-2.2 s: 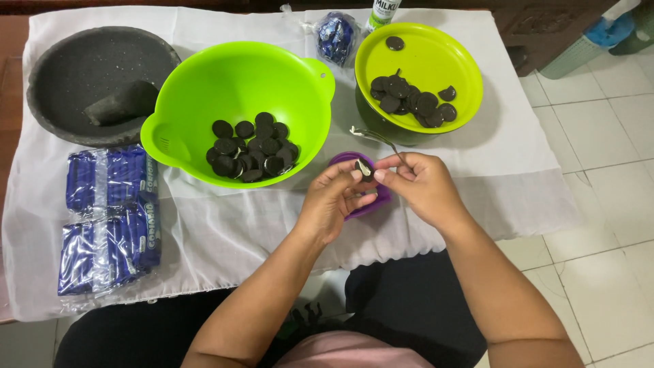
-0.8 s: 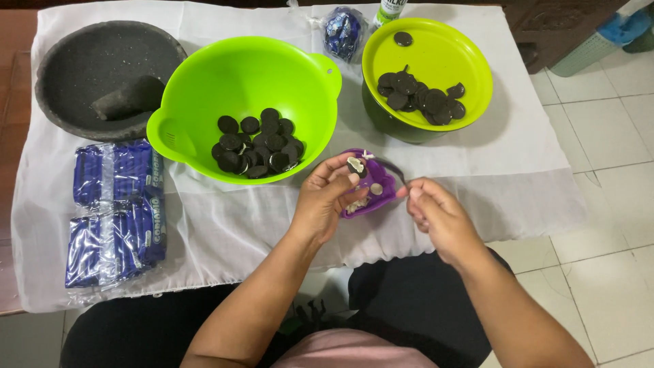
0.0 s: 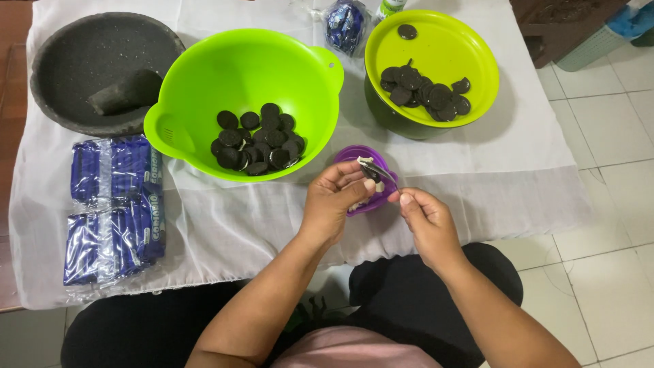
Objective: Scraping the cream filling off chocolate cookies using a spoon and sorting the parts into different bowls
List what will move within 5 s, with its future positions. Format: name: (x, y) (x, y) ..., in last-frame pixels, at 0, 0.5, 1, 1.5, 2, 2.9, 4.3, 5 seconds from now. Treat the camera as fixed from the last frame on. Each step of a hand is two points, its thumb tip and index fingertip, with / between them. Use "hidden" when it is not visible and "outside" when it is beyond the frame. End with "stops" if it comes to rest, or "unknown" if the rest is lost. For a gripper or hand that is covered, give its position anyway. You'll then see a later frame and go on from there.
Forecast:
metal spoon: (388, 177) (390, 175) (394, 172) (405, 173) (391, 181) (405, 183) stops
chocolate cookie half: (370, 171) (374, 174) (381, 187) (375, 186) (379, 177) (362, 189) (364, 179) (363, 176)
left hand: (372, 185)/(362, 164) (378, 187)/(367, 162) (381, 199)/(372, 164) (379, 198)/(371, 172) (383, 191)/(374, 171) (366, 199)/(361, 179) (361, 189)/(362, 178) (354, 184)/(359, 182)
right hand: (403, 196)/(390, 195) (404, 196)/(391, 195) (411, 193)/(396, 193) (415, 188)/(402, 198) (407, 196)/(399, 197) (427, 193)/(416, 186) stops

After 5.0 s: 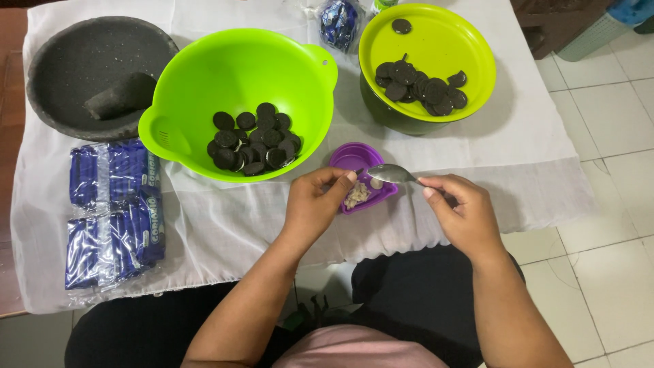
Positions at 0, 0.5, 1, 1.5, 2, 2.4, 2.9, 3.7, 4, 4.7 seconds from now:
metal spoon: (406, 177) (410, 174) (412, 174) (409, 163) (401, 166) (406, 161) (424, 145) (391, 181) (391, 182) (430, 145)
chocolate cookie half: (358, 174) (358, 176) (407, 116) (434, 74) stops
chocolate cookie, cream-side half: hidden hidden hidden hidden hidden (279, 125) (375, 171) (373, 188) (374, 189) (374, 180)
plain chocolate cookie half: hidden hidden hidden hidden hidden (279, 125) (377, 171) (376, 188) (377, 189) (389, 163)
left hand: (350, 181)/(355, 179) (353, 186)/(356, 178) (410, 130)/(403, 118) (374, 73)/(369, 66) (265, 133)/(278, 133) (262, 135)/(269, 128) (380, 193)/(371, 162) (377, 188)/(372, 167) stops
right hand: (424, 190)/(417, 182) (427, 190)/(420, 181) (427, 192)/(420, 192) (424, 192)/(417, 180) (420, 190)/(408, 179) (424, 188)/(414, 178) (405, 176)/(402, 164) (384, 188)/(391, 189) (388, 187)/(389, 187) (401, 168)/(404, 164)

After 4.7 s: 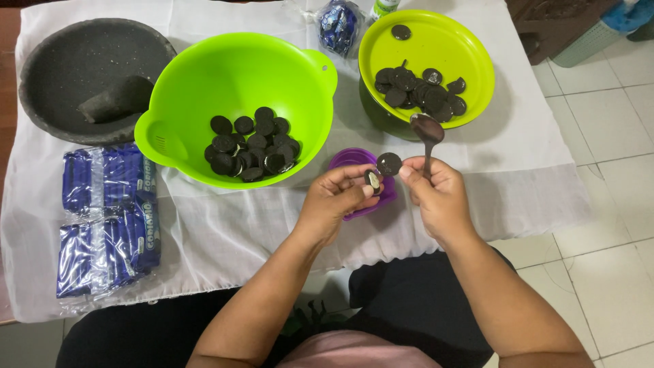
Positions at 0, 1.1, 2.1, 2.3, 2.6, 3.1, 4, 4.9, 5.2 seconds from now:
metal spoon: (428, 146) (418, 154) (493, 95) (511, 85) (487, 93) (394, 165) (382, 179) (384, 174) (391, 167)
chocolate cookie, cream-side half: (373, 181) (367, 176) (379, 187) (378, 190) (371, 196) (369, 199) (353, 161) (363, 168) (371, 183)
plain chocolate cookie half: (388, 164) (369, 155) (457, 106) (466, 102) (458, 102) stops
left hand: (371, 190)/(370, 165) (373, 190)/(364, 164) (382, 203)/(380, 171) (380, 203)/(379, 172) (366, 202)/(371, 161) (359, 202)/(364, 155) (364, 180)/(343, 150) (370, 185)/(354, 156) (377, 198)/(365, 169)
right hand: (400, 169)/(403, 165) (433, 157)/(433, 157) (462, 120)/(465, 122) (478, 111)/(481, 114) (493, 120)/(475, 117) (408, 180)/(393, 179) (401, 195)/(390, 193) (400, 190)/(390, 186) (405, 185)/(394, 182)

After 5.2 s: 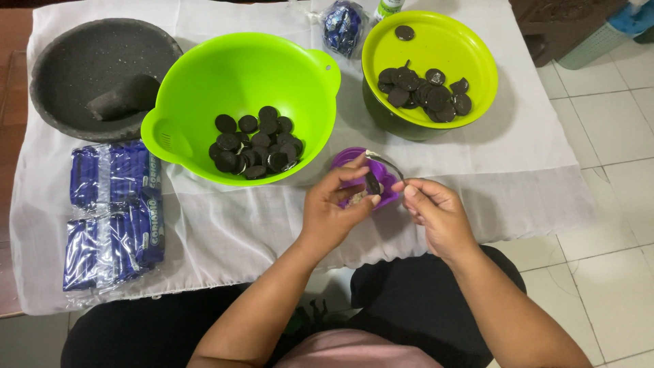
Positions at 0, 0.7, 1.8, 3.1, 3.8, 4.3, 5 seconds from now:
metal spoon: (393, 169) (388, 172) (390, 171) (407, 182) stops
chocolate cookie, cream-side half: (373, 184) (382, 196) (378, 183) (354, 188) stops
left hand: (379, 199)/(367, 171) (388, 214)/(378, 183) (384, 201)/(374, 173) (359, 197)/(352, 176) stops
right hand: (407, 187)/(396, 184) (403, 189)/(397, 183) (404, 187)/(400, 188) (430, 192)/(424, 187) stops

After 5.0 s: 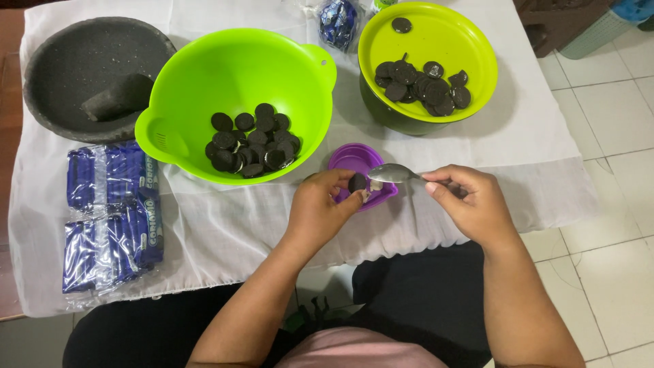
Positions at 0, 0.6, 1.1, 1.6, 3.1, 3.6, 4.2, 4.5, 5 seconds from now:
metal spoon: (408, 176) (407, 176) (402, 182) (391, 183) (421, 157) (395, 172) (402, 174) (428, 154) (519, 87)
chocolate cookie, cream-side half: (357, 183) (356, 180) (366, 168) (431, 67) hidden hidden hidden hidden hidden
chocolate cookie, cream-side half: hidden hidden hidden hidden (362, 151) (373, 180) (376, 182) (371, 183) (370, 186)
plain chocolate cookie half: hidden hidden hidden hidden (362, 151) (374, 179) (379, 181) (388, 171) (464, 101)
left hand: (361, 197)/(352, 176) (361, 194)/(354, 175) (375, 185)/(367, 158) (427, 78)/(422, 63) (364, 172)/(358, 139) (379, 191)/(369, 174) (377, 192)/(371, 174) (369, 192)/(366, 170) (373, 202)/(367, 172)
right hand: (429, 187)/(425, 181) (428, 188)/(422, 183) (423, 196)/(418, 192) (420, 200)/(412, 189) (415, 184)/(408, 179) (386, 196)/(388, 188) (390, 192)/(390, 185) (401, 176)/(402, 170) (476, 111)/(477, 110)

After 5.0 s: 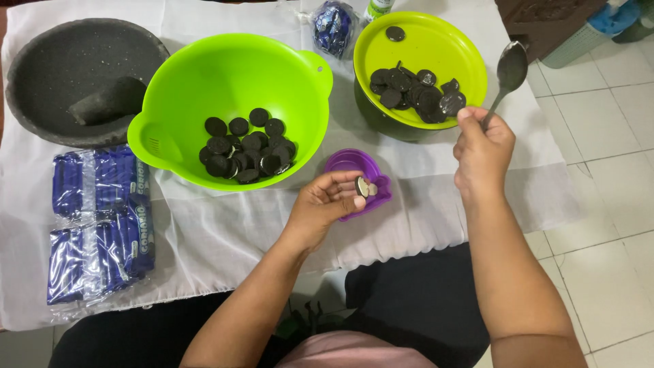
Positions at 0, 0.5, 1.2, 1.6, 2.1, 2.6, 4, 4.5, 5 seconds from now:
metal spoon: (503, 89) (491, 84) (376, 192) (375, 194) (378, 194) (379, 191) (396, 179) (389, 178) (446, 161)
chocolate cookie, cream-side half: (362, 186) (359, 184) (348, 177) (348, 178) (357, 182) (356, 179) (365, 198) (376, 208) (415, 145)
left hand: (364, 202)/(358, 172) (363, 202)/(353, 169) (360, 195)/(340, 168) (363, 195)/(344, 168) (372, 197)/(354, 171) (367, 193)/(350, 168) (368, 216)/(361, 176) (385, 226)/(376, 191) (417, 165)/(419, 131)
right hand: (463, 112)/(464, 112) (483, 102)/(475, 108) (396, 211)/(384, 210) (390, 210)/(382, 204) (391, 212)/(381, 207) (393, 209)/(382, 206) (406, 200)/(394, 197) (401, 199)/(393, 197) (446, 179)/(432, 174)

